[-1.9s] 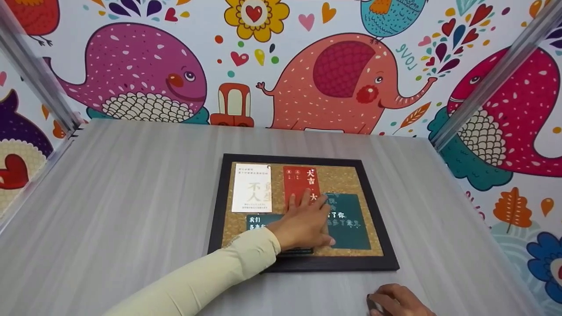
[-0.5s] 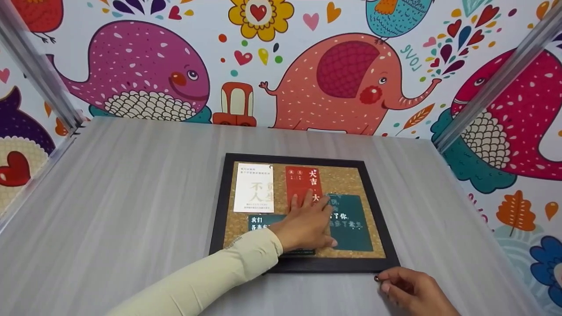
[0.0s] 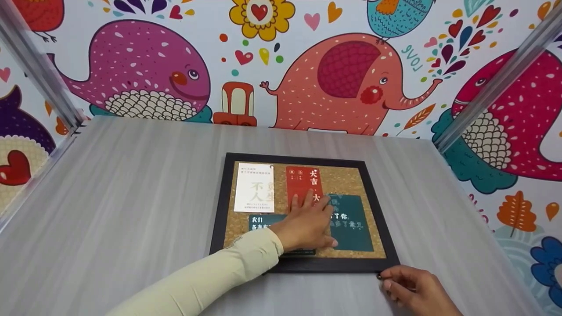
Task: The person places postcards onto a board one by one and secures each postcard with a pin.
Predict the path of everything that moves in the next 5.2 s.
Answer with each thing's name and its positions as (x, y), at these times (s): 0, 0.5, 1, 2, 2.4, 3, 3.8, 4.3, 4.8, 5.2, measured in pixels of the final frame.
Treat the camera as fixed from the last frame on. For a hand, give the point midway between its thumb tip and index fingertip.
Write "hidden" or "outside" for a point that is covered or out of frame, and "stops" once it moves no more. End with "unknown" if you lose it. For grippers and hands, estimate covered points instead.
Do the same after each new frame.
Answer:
small metal thumbtack: (379, 276) (383, 276) (383, 276) (380, 263) (380, 250) (374, 232) (369, 220) (369, 214) (365, 205) (364, 202)
right hand: (380, 285) (383, 287) (382, 287) (379, 272) (382, 256) (374, 238) (369, 225) (369, 219) (366, 211) (364, 207)

